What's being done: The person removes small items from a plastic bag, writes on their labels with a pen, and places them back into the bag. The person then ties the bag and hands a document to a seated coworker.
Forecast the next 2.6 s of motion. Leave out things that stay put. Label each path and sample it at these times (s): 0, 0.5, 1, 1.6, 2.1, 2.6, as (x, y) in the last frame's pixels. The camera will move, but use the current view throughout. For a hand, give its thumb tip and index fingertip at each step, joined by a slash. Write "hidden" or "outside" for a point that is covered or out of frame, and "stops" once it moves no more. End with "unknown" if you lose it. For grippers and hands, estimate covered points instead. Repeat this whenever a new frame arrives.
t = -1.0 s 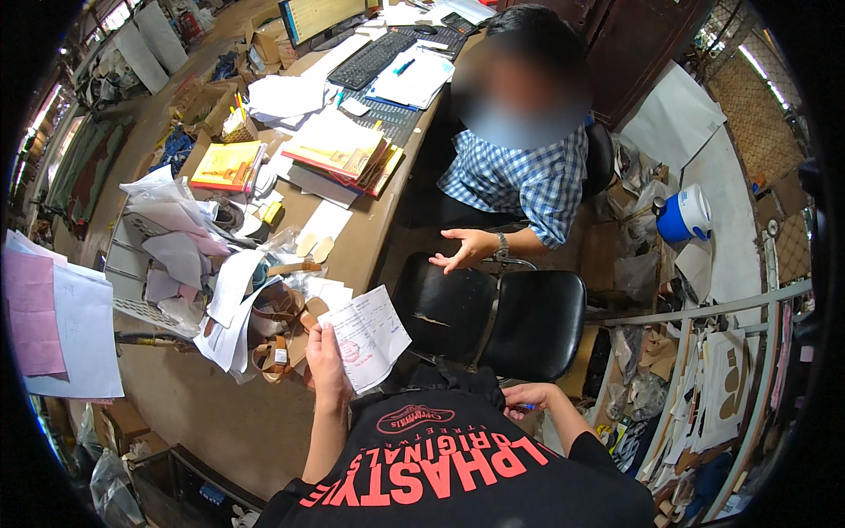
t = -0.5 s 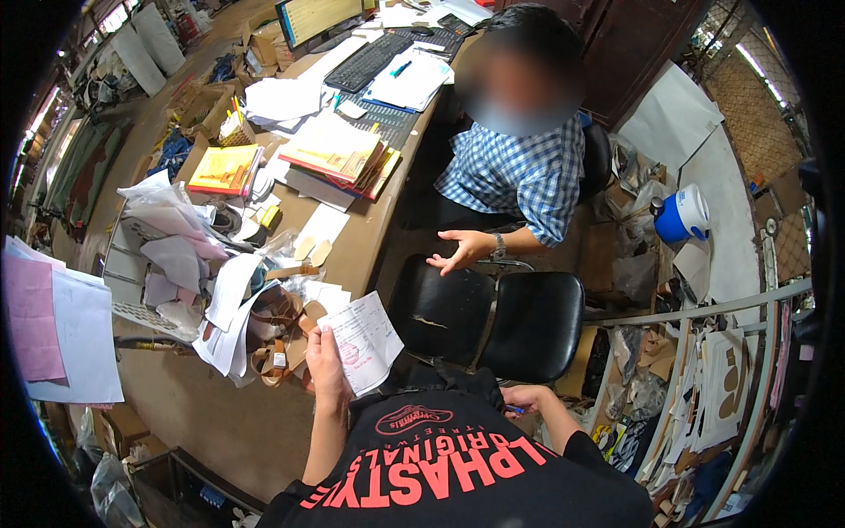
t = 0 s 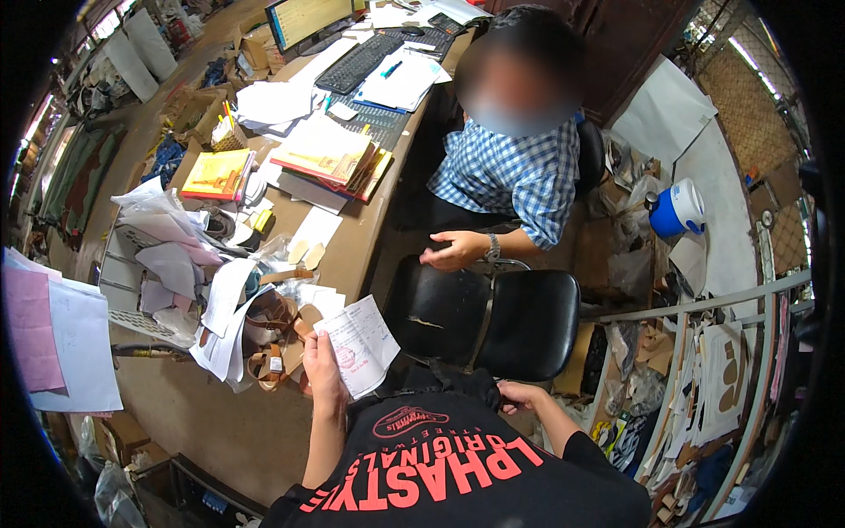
white paper document with red stamp: (359, 346) (361, 345) (363, 347) (365, 377) (370, 387) (414, 384)
left hand: (320, 331)/(328, 328) (319, 331)/(328, 328) (322, 333)/(330, 330) (326, 362)/(335, 361) (332, 372)/(340, 367) (367, 382)/(375, 377)
right hand: (491, 399)/(487, 400) (499, 407)/(487, 400) (492, 401)/(484, 401) (484, 420)/(480, 416) (498, 411)/(495, 412) (513, 399)/(521, 401)

